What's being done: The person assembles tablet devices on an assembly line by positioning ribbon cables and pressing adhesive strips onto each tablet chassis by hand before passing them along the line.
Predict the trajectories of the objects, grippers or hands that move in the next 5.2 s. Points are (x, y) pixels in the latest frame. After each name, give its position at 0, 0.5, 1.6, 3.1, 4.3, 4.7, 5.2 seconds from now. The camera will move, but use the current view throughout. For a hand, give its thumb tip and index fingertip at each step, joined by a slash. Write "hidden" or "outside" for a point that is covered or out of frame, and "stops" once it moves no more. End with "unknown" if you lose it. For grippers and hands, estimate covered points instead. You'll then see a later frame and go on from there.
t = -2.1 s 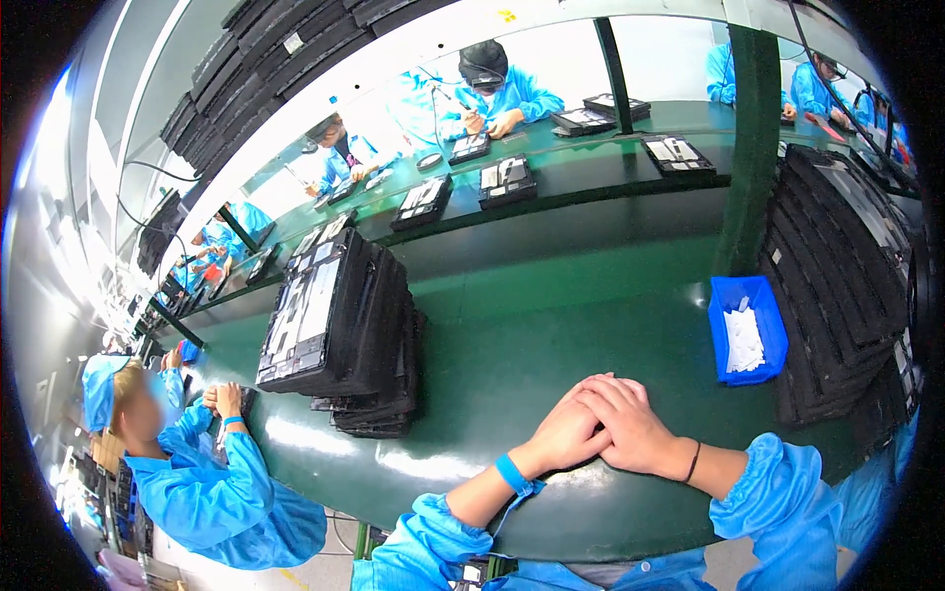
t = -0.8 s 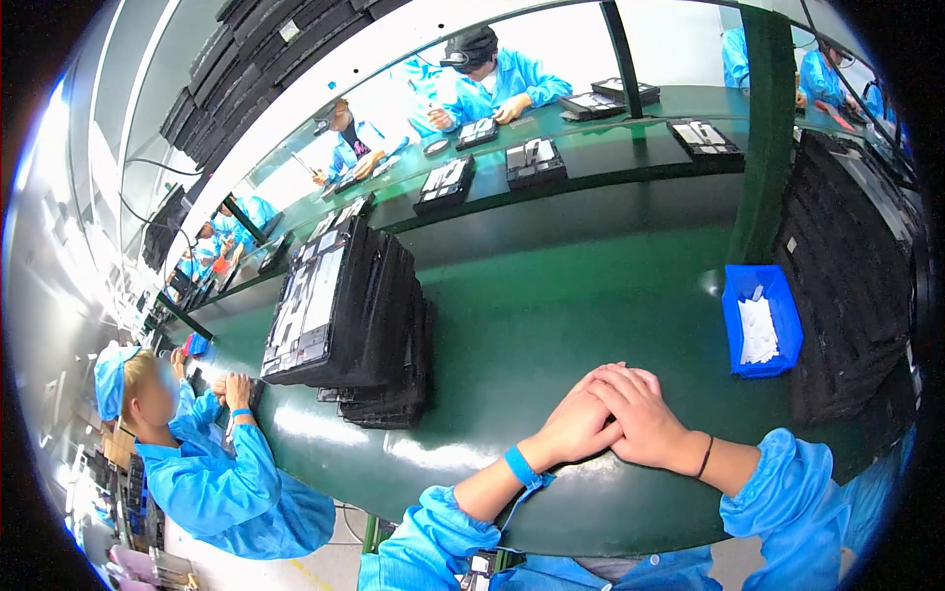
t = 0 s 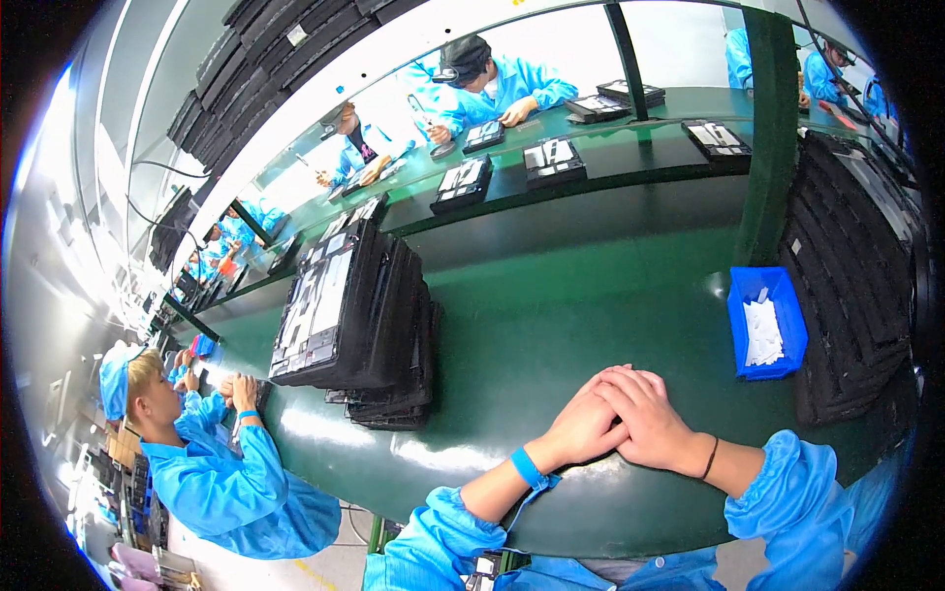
right hand: (615, 431)/(601, 391) (612, 429)/(599, 391) (609, 430)/(596, 393) (603, 429)/(589, 392) (599, 430)/(584, 390) stops

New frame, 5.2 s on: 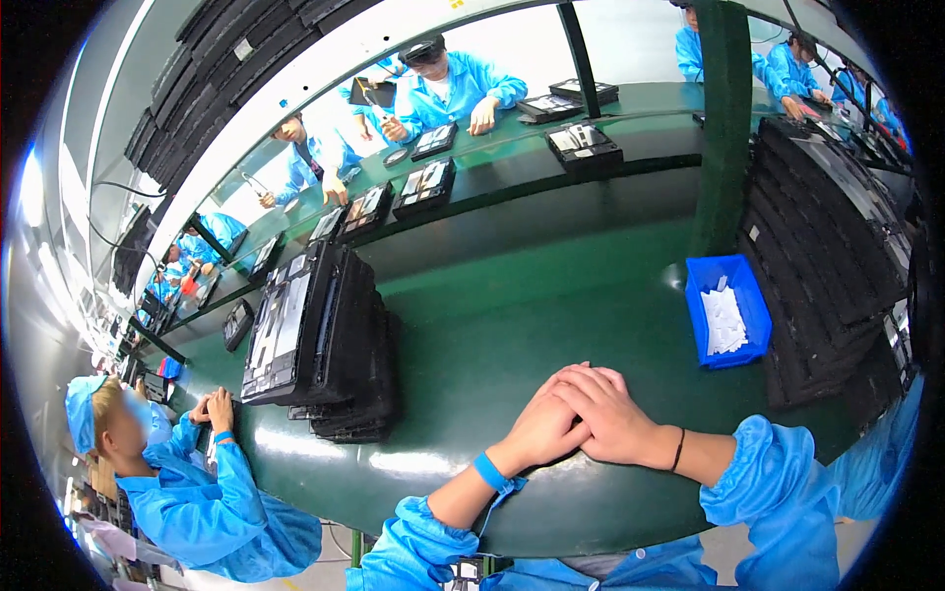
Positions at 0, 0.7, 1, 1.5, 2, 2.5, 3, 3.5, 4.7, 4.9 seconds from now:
left hand: (596, 423)/(606, 390) (592, 422)/(605, 391) (592, 423)/(604, 392) (591, 424)/(603, 396) (575, 426)/(584, 394) stops

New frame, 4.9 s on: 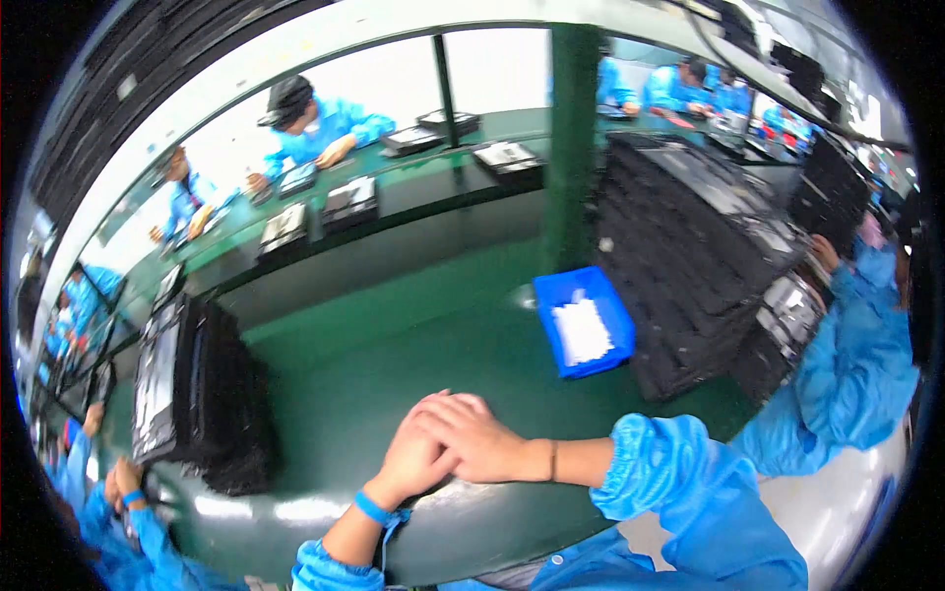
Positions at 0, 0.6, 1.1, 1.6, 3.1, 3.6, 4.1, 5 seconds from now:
left hand: (464, 451)/(471, 419) (483, 439)/(487, 412) (490, 429)/(489, 414) (478, 444)/(483, 418) (472, 429)/(490, 404) (474, 422)/(487, 404) stops
right hand: (450, 457)/(418, 421) (467, 445)/(437, 411) (476, 431)/(440, 401) (459, 449)/(428, 413) (433, 265)/(417, 262) (543, 228)/(546, 214) (529, 233)/(532, 210) (547, 211)/(535, 201)

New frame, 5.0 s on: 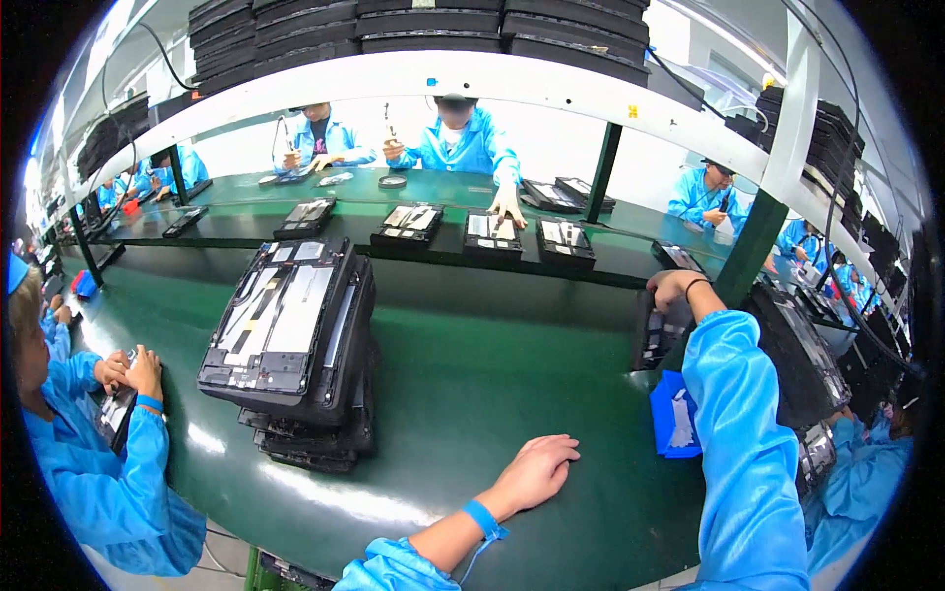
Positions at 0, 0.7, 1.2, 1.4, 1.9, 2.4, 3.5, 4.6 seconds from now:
tablet chassis with ribbon cables on black foam pad: (660, 325) (589, 387) (576, 439) (578, 441) (571, 459) stops
left hand: (564, 466)/(576, 456) (509, 391)/(530, 382) (525, 431)/(535, 420) (532, 434)/(524, 422) (531, 493)/(513, 447) (560, 481)/(564, 473) (557, 514)/(571, 508) (564, 472)/(568, 464)
right hand: (665, 312)/(654, 299) (617, 315)/(611, 324) (609, 397)/(604, 382) (607, 426)/(598, 406) (595, 446)/(611, 416) (606, 459)/(609, 434) (572, 491)/(576, 486) (591, 536)/(575, 520)

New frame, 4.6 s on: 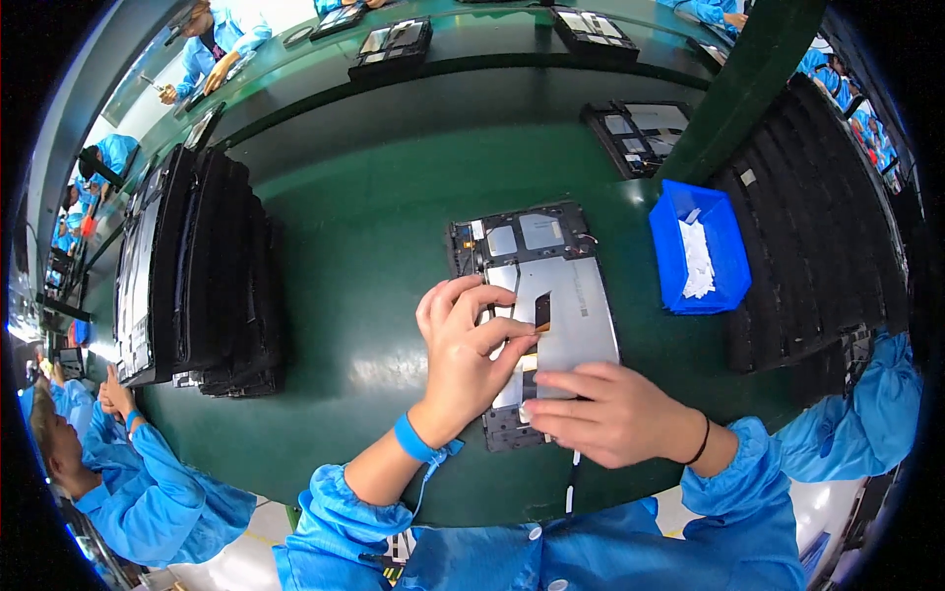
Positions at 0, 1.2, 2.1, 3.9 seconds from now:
left hand: (527, 343)/(529, 334) (555, 436)/(589, 433) (563, 348)/(557, 345) unknown
right hand: (566, 437)/(542, 417) (580, 414)/(566, 401) (678, 295)/(679, 288) (581, 409)/(583, 402)

